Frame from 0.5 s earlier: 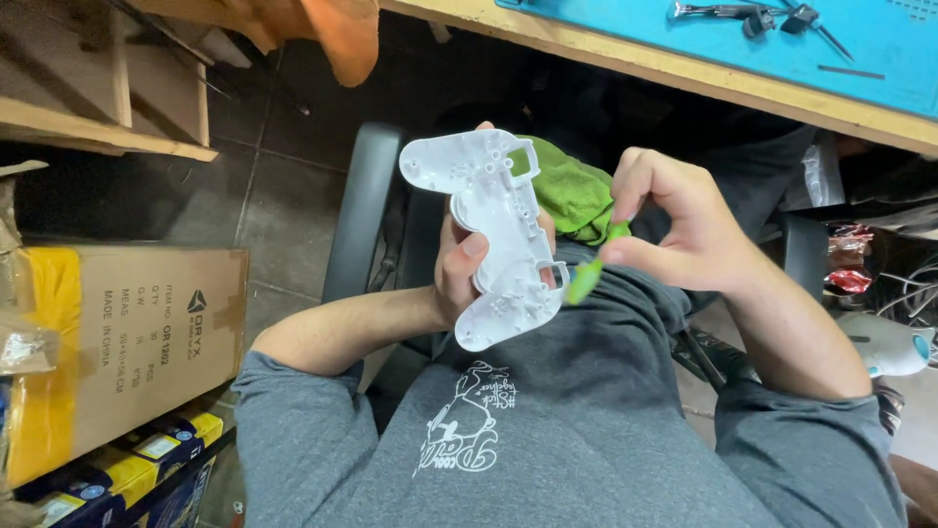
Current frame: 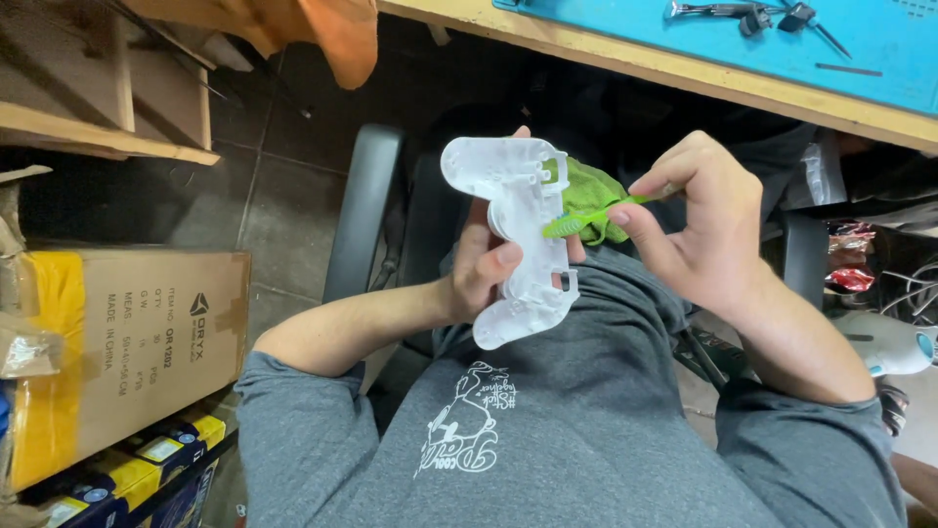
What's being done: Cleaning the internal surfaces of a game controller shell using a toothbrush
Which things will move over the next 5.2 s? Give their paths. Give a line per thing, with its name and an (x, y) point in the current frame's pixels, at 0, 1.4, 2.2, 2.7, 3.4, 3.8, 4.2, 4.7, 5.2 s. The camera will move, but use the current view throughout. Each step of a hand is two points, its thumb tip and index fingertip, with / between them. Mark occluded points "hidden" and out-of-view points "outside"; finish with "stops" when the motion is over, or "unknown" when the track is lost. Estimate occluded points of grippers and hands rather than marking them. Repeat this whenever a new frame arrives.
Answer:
white game controller shell: (522, 238) (512, 247) (527, 238) (572, 242) (564, 235) (564, 236) (564, 233) (555, 222) (565, 219)
green toothbrush: (604, 213) (604, 226) (639, 255) (609, 255) (606, 261) (603, 270) (605, 257) (618, 265) (603, 262)
left hand: (522, 248)/(517, 137) (554, 270)/(480, 257) (560, 290)/(584, 194) (550, 260)/(599, 228) (543, 247)/(583, 220) (540, 247)/(589, 223) (543, 244)/(593, 224) (532, 222)/(580, 204) (534, 226)/(578, 210)
right hand: (611, 203)/(644, 188) (629, 237)/(633, 219) (688, 241)/(677, 237) (643, 247)/(645, 242) (644, 263)/(643, 248) (639, 264)/(639, 255) (638, 257)/(647, 249) (665, 270)/(665, 273) (631, 263)/(630, 249)

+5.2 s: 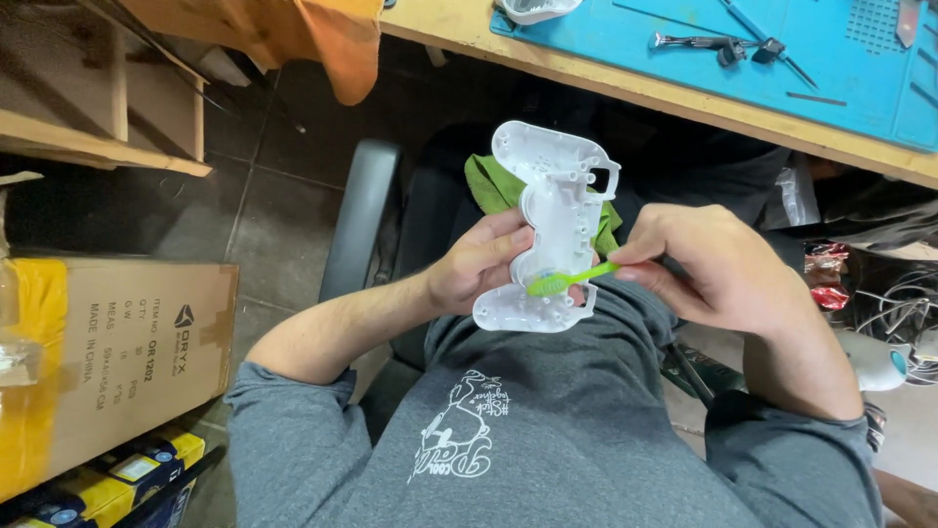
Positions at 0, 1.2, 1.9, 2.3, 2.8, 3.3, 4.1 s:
white game controller shell: (558, 232) (562, 243) (559, 236) (560, 232) (560, 233) (549, 213) (557, 243)
green toothbrush: (595, 273) (610, 235) (603, 228) (601, 217) (602, 227) (633, 230) (614, 253)
left hand: (530, 237)/(571, 223) (537, 257)/(594, 262) (537, 247)/(588, 243) (535, 237)/(585, 234) (539, 241)/(583, 244) (529, 229)/(565, 220) (542, 257)/(575, 228)
right hand: (622, 274)/(620, 261) (641, 236)/(652, 229) (628, 232)/(627, 222) (628, 231)/(631, 219) (622, 235)/(628, 228) (667, 235)/(670, 225) (637, 247)/(647, 244)

